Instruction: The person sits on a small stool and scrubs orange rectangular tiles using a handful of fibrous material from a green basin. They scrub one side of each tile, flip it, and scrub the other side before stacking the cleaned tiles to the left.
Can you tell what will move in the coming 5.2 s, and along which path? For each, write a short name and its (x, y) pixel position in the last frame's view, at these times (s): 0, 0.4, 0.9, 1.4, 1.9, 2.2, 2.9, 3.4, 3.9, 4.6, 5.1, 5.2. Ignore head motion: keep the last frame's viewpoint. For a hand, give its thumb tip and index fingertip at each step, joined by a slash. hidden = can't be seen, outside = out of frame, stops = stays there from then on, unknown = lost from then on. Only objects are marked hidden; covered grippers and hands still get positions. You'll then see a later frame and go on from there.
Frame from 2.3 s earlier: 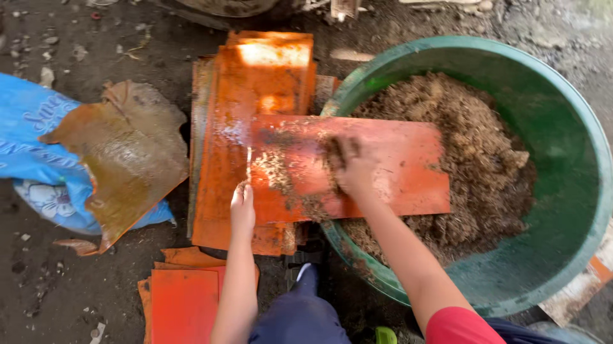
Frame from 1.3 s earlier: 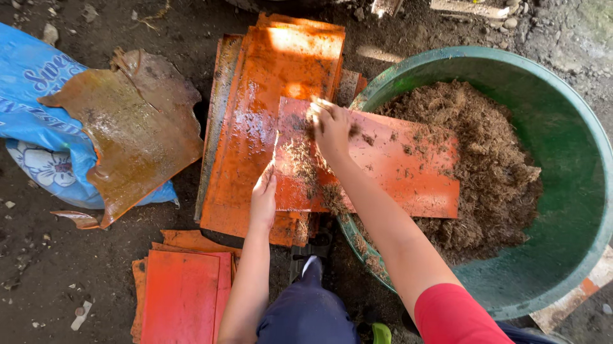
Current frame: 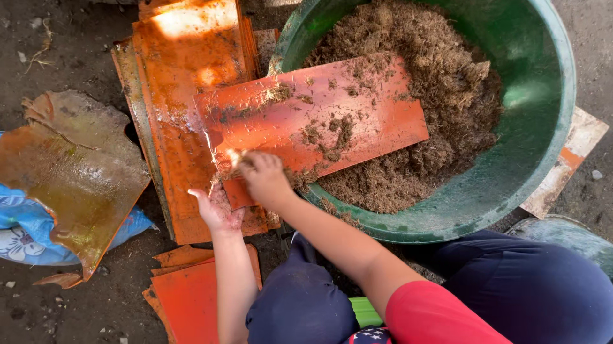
orange rectangular tile: (314, 124) (313, 127) (305, 125) (309, 124) (327, 127) (326, 124) (328, 122) (328, 122) (332, 121) (329, 128) (323, 130) (319, 132)
handful of brown fiber: (245, 164) (397, 107) (318, 129) (435, 140) (309, 137) (250, 144) (252, 121) (255, 99) (254, 125) (341, 85) (267, 142) (293, 133)
left hand: (188, 191)/(222, 170) (226, 176)/(223, 175) (227, 173)/(224, 166) (233, 172)/(229, 165) (252, 176)/(248, 168) (250, 168)/(245, 159) (254, 159)/(248, 154) (258, 158)/(252, 154) (261, 162)/(255, 158) (260, 169)/(256, 164) (250, 173)/(245, 167) (249, 174)/(244, 171)
right hand: (251, 173)/(243, 161) (376, 118)/(378, 117) (318, 135)/(317, 126) (425, 146)/(433, 133) (308, 150)/(301, 141) (249, 156)/(241, 145) (255, 133)/(247, 126) (264, 111)/(259, 110) (260, 123)/(244, 120) (332, 83)/(332, 77) (264, 151)/(258, 139) (294, 146)/(290, 130)

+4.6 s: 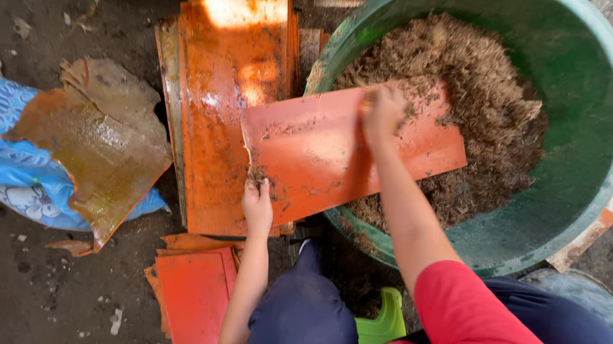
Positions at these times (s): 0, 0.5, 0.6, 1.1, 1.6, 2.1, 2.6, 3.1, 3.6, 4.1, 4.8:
orange rectangular tile: (352, 148) (344, 148) (340, 150) (334, 148) (305, 154) (310, 147) (310, 144) (319, 136) (330, 135) (337, 137) (332, 134)
handful of brown fiber: (375, 101) (277, 153) (309, 147) (340, 128) (439, 102) (302, 168) (427, 151) (447, 128) (447, 174) (404, 181) (392, 133)
left hand: (265, 182)/(261, 174) (253, 184)/(249, 176) (251, 185)/(247, 179) (246, 180)/(242, 179) (211, 184)/(197, 174) (217, 185)/(204, 175) (231, 176)/(214, 167) (238, 168)/(225, 168) (218, 170)/(218, 163) (244, 185)/(246, 181) (236, 147)/(229, 144)
right hand: (365, 97)/(366, 89) (272, 163)/(268, 149) (308, 162)/(306, 144) (333, 136)/(338, 124) (430, 103)/(423, 103) (294, 178)/(289, 166) (411, 151)/(410, 149) (435, 126)/(439, 119) (441, 168)/(446, 163) (395, 196)/(413, 173) (390, 141)/(386, 135)

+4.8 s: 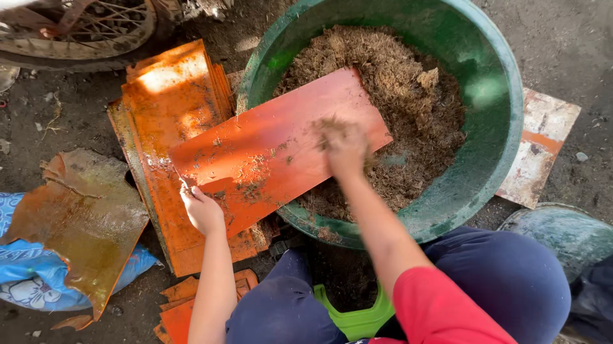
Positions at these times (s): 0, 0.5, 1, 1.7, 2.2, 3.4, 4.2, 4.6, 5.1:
orange rectangular tile: (283, 151) (266, 160) (257, 163) (271, 172) (257, 156) (300, 136) (295, 151) (299, 159) (322, 150)
handful of brown fiber: (333, 134) (254, 159) (287, 125) (374, 132) (380, 183) (356, 73) (387, 93) (427, 114) hidden
left hand: (194, 188)/(190, 188) (179, 195)/(170, 199) (167, 196)/(161, 203) (183, 195)/(179, 202) (162, 178)/(152, 182) (201, 121)/(184, 124) (199, 153)/(186, 154) (202, 176)/(189, 176) (245, 153)/(213, 178)
right hand: (334, 141)/(329, 137) (247, 167)/(247, 145) (276, 130)/(280, 116) (366, 130)/(371, 123) (360, 183)/(374, 174) (354, 84)/(357, 75) (378, 89)/(376, 90) (435, 105)/(426, 104) (378, 138)/(384, 138)

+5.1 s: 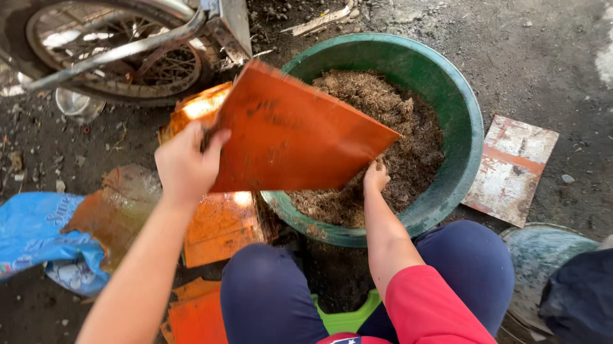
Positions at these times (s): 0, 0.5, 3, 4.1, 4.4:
orange rectangular tile: (292, 134) (304, 122) outside (212, 339) (212, 339)
left hand: (226, 130)/(199, 147) (280, 65)/(279, 54) outside (221, 224)/(221, 221) (253, 212)/(255, 210)
right hand: (372, 155)/(381, 157) (356, 115)/(373, 69) unknown

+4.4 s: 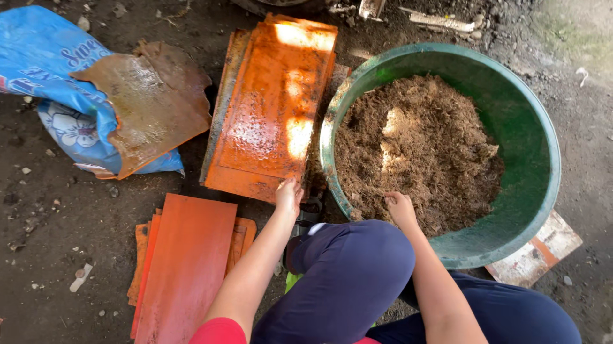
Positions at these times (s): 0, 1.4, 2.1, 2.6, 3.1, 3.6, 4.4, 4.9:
orange rectangular tile: (273, 100) (225, 68) (380, 95) (379, 90) (379, 114) (353, 132) stops
handful of brown fiber: hidden hidden hidden hidden (427, 186) (354, 115) (352, 138) (384, 169)
left hand: (293, 170)/(291, 169) (207, 113)/(203, 103) (369, 82)/(362, 79) (376, 75)/(363, 86) (344, 110)/(337, 113) (306, 109)/(300, 114) (313, 111)/(304, 111) (316, 110)/(301, 105)
right hand: (383, 192)/(384, 188) (385, 204)/(385, 200) (352, 201)/(361, 173) (346, 205)/(352, 184) (417, 183)/(437, 178) (334, 114)/(348, 106) (337, 138)/(347, 138) (381, 161)/(383, 165)

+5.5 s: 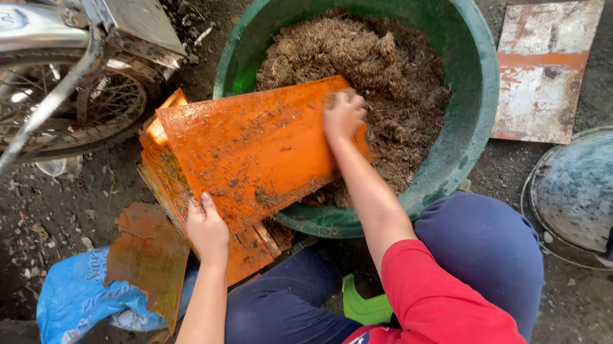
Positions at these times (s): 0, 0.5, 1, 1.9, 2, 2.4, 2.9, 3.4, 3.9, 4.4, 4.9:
orange rectangular tile: (263, 148) (264, 151) (268, 147) (276, 134) (278, 132) (277, 128) (278, 132) (276, 125) (284, 131) (280, 127) (276, 134)
handful of brown fiber: (339, 100) (321, 73) (241, 96) (318, 133) (329, 139) (237, 163) (295, 103) (208, 117) (224, 162) (236, 171) (284, 170)
left hand: (204, 194)/(211, 206) (212, 198)/(216, 205) (210, 198)/(214, 200) (204, 172)/(212, 169) (208, 170)/(214, 167) (210, 167)/(218, 162) (211, 170)/(225, 167) (218, 160)/(240, 164) (201, 164)/(221, 158) (194, 163)/(220, 159) (189, 169)/(212, 156)
right hand: (329, 103)/(334, 100) (308, 79)/(311, 74) (236, 107)/(239, 96) (303, 133)/(326, 111) (309, 135)/(329, 120) (228, 167)/(226, 148) (279, 104)/(285, 96) (201, 119)/(197, 104) (226, 171)/(213, 158) (238, 186)/(223, 172) (274, 185)/(270, 170)

